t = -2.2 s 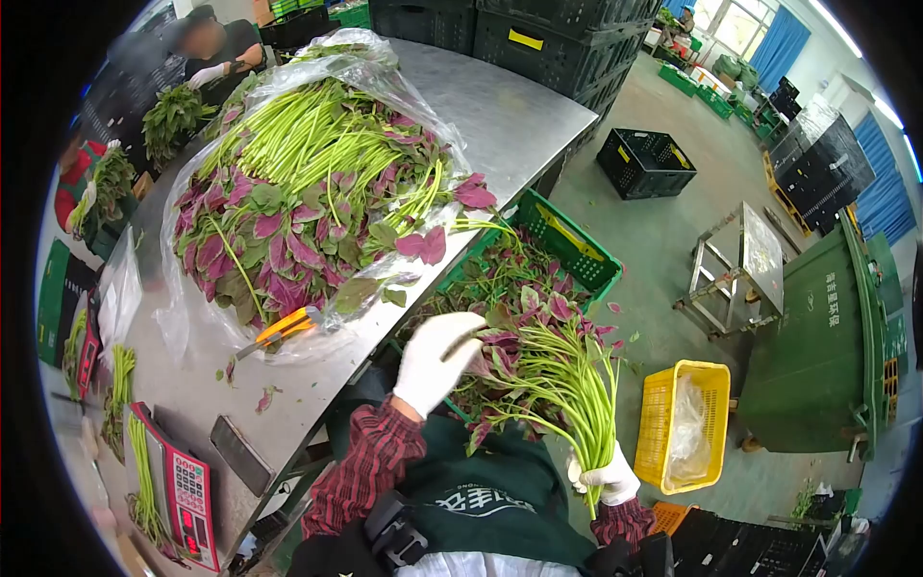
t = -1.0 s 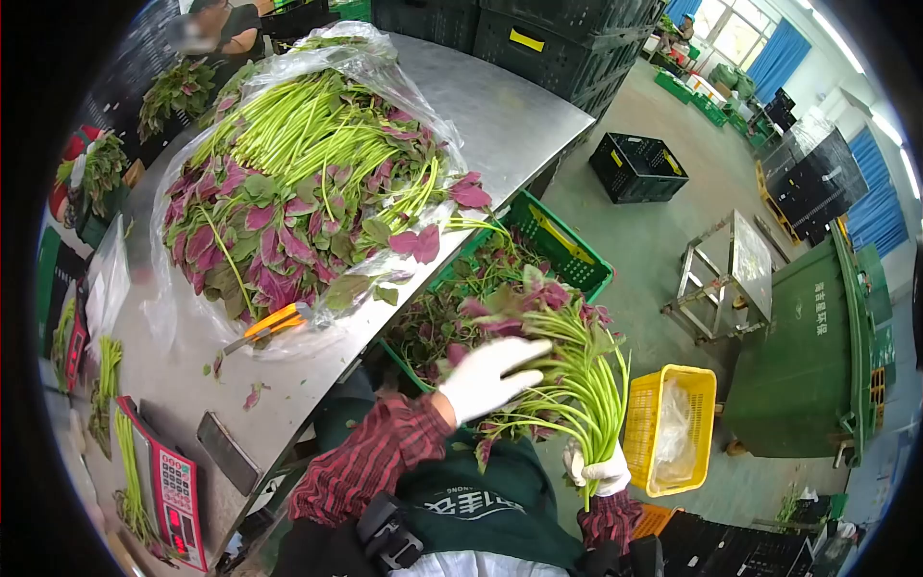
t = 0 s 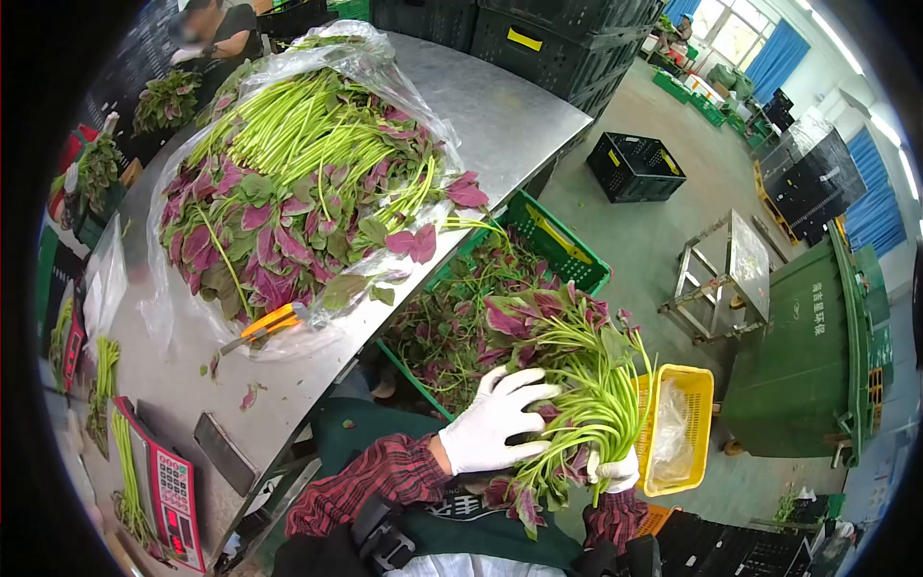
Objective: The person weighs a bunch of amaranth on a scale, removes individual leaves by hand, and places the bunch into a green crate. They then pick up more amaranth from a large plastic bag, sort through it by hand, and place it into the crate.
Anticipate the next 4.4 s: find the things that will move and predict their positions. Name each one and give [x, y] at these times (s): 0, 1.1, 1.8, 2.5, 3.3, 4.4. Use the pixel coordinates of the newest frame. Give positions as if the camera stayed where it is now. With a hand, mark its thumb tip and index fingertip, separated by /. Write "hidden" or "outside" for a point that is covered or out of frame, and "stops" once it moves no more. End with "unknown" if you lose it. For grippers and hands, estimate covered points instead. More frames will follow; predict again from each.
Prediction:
bunch of amaranth: [580, 387] [555, 349] [537, 354] [506, 344] [456, 323] [301, 377]
left hand: [538, 447]/[535, 431] [463, 364]/[463, 346] [458, 370]/[464, 357] [507, 368]/[539, 375] [462, 372]/[465, 387] [361, 417]/[360, 383]
right hand: [600, 473]/[593, 424] [580, 442]/[585, 425] [574, 437]/[579, 420] [567, 401]/[570, 399] [505, 432]/[518, 421] [323, 417]/[333, 409]

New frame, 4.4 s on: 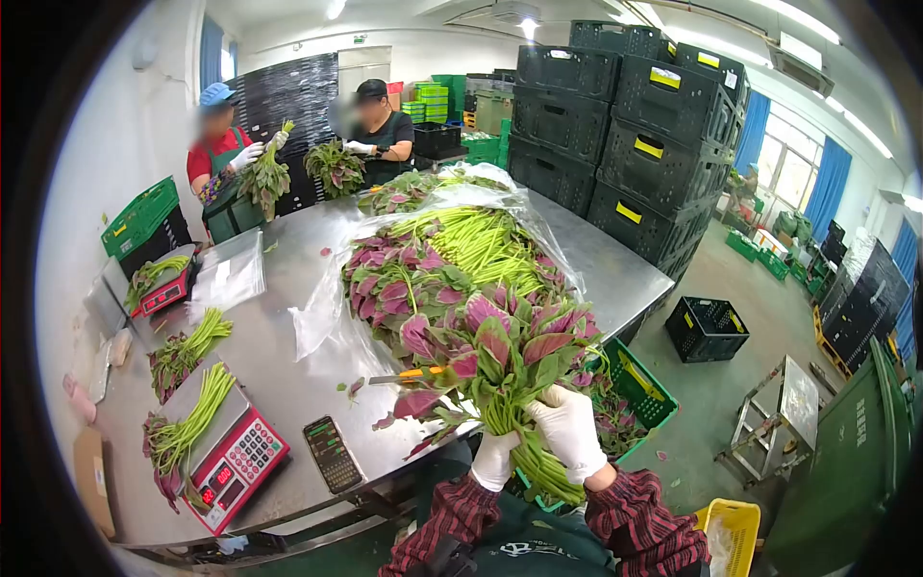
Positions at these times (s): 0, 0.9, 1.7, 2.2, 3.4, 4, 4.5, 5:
bunch of amaranth: [502, 387] [518, 391] [539, 398] [545, 395] [555, 405] [562, 406] [568, 408] [529, 385]
left hand: [524, 429]/[526, 410] [530, 422]/[533, 418] [543, 426]/[548, 416] [555, 423]/[556, 417] [548, 406]/[551, 386] [558, 415]/[560, 397] [560, 411]/[563, 394] [553, 404]/[554, 386]
right hand: [528, 400]/[530, 402] [648, 357]/[648, 374] [616, 378]/[618, 376] [590, 387]/[596, 370] [685, 391]/[676, 396] [652, 404]/[647, 407] [654, 401]/[654, 396] [685, 394]/[679, 393]

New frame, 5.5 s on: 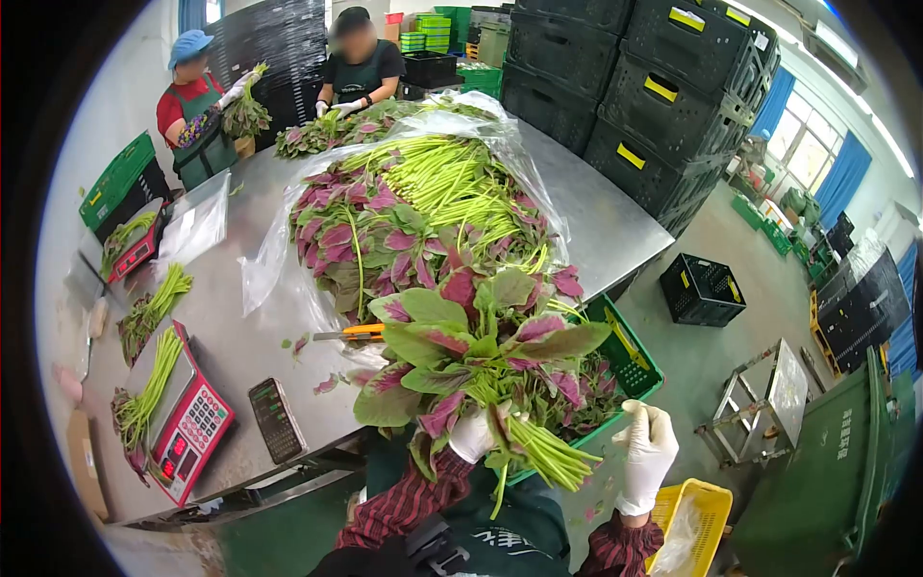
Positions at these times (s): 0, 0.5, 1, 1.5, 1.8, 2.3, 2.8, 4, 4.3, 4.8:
bunch of amaranth: [483, 375] [486, 384] [498, 401] [506, 394] [484, 342] [468, 360] [480, 393] [483, 400] [497, 399] [525, 376]
left hand: [505, 407]/[509, 388] [497, 410]/[506, 400] [504, 407]/[516, 398] [496, 393]/[510, 385] [485, 360]/[502, 354] [490, 392]/[501, 402] [460, 403]/[475, 404] [459, 408]/[479, 399] [472, 392]/[492, 383] [500, 377]/[518, 368]
right hand: [641, 410]/[632, 409] [648, 416]/[640, 412] [528, 402]/[567, 400] [667, 346]/[666, 350] [678, 377]/[675, 380] [643, 385]/[637, 394] [598, 394]/[603, 389] [610, 398]/[610, 394] [607, 400]/[609, 396] [566, 454]/[573, 452]

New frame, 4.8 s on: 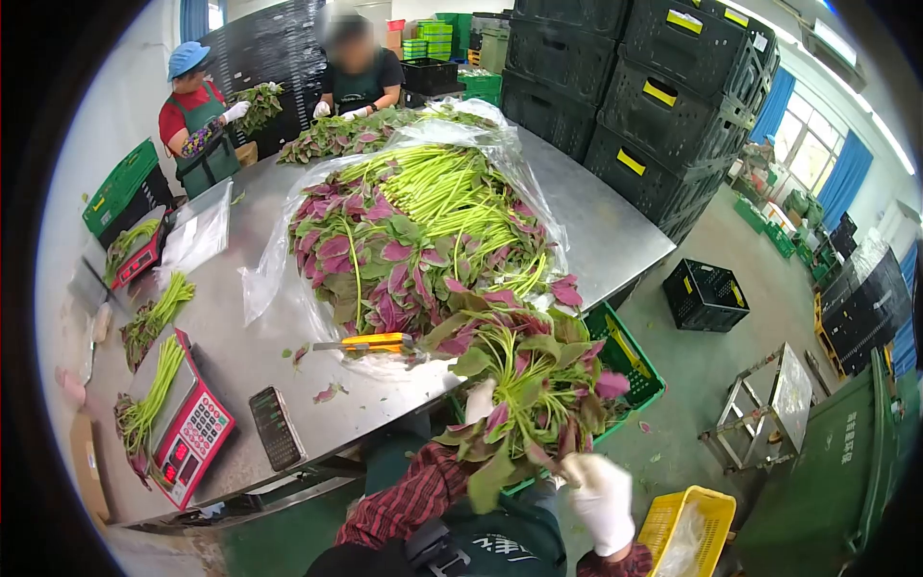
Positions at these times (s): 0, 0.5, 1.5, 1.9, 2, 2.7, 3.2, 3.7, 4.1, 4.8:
bunch of amaranth: [522, 387] [551, 420] [606, 419] [588, 414] [586, 413] [602, 420] [619, 419] [623, 417] [617, 412] [504, 521]
left hand: [497, 388]/[516, 378] [571, 451]/[564, 446] [570, 483]/[574, 468] [601, 531]/[606, 509] [599, 525]/[606, 507] [585, 532]/[609, 523] [572, 535]/[595, 520] [559, 463]/[564, 457] [526, 424]/[533, 414] [525, 547]/[566, 468]
right hand: [559, 467]/[566, 464] [545, 501]/[575, 470] [591, 462]/[590, 455] [600, 461]/[591, 456] [601, 460]/[592, 459] [658, 450]/[643, 436] [672, 452]/[660, 439] [674, 454]/[666, 444] [654, 459]/[640, 450] [558, 521]/[540, 514]

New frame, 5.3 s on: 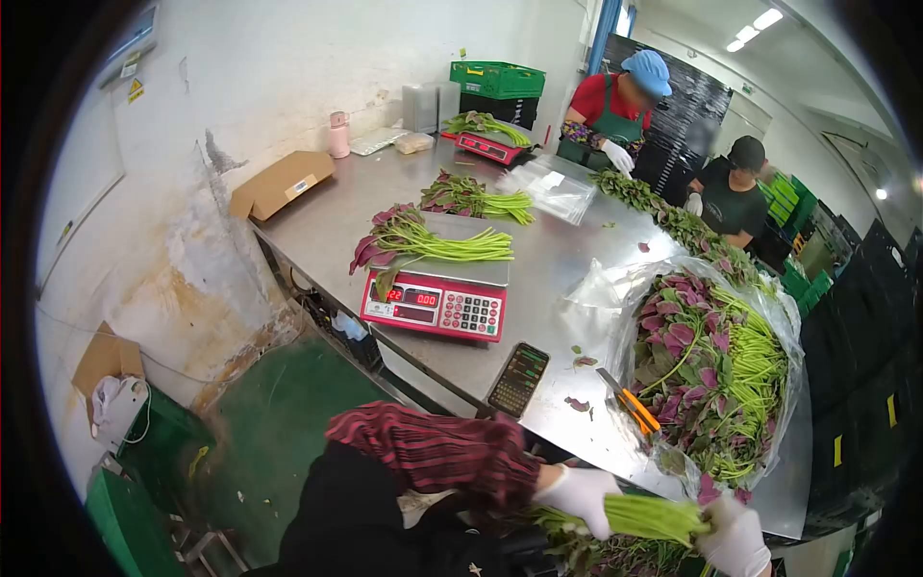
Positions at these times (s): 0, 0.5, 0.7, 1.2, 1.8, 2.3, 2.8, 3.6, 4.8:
bunch of amaranth: [606, 522] [358, 340] [274, 333] [328, 396] [327, 398] [324, 404] [274, 303] [430, 216] [467, 234]
bunch of amaranth: [421, 245] [421, 245] [421, 245] [412, 248] [412, 250] [415, 242] [476, 150] [669, 302] [603, 417]
left hand: [603, 537]/[614, 527] [350, 346]/[349, 336] [300, 338]/[296, 332] [330, 390]/[328, 389] [320, 387]/[319, 388] [311, 392]/[312, 393] [279, 292]/[275, 288] [474, 267]/[488, 232] [615, 460]/[620, 460]
right hand: [709, 522]/[714, 510] [636, 431]/[657, 424] [521, 328]/[537, 309] [468, 265]/[462, 237] [470, 254]/[468, 251] [457, 258]/[460, 259] [492, 174]/[487, 183] [683, 358]/[676, 372] [572, 480]/[575, 481]

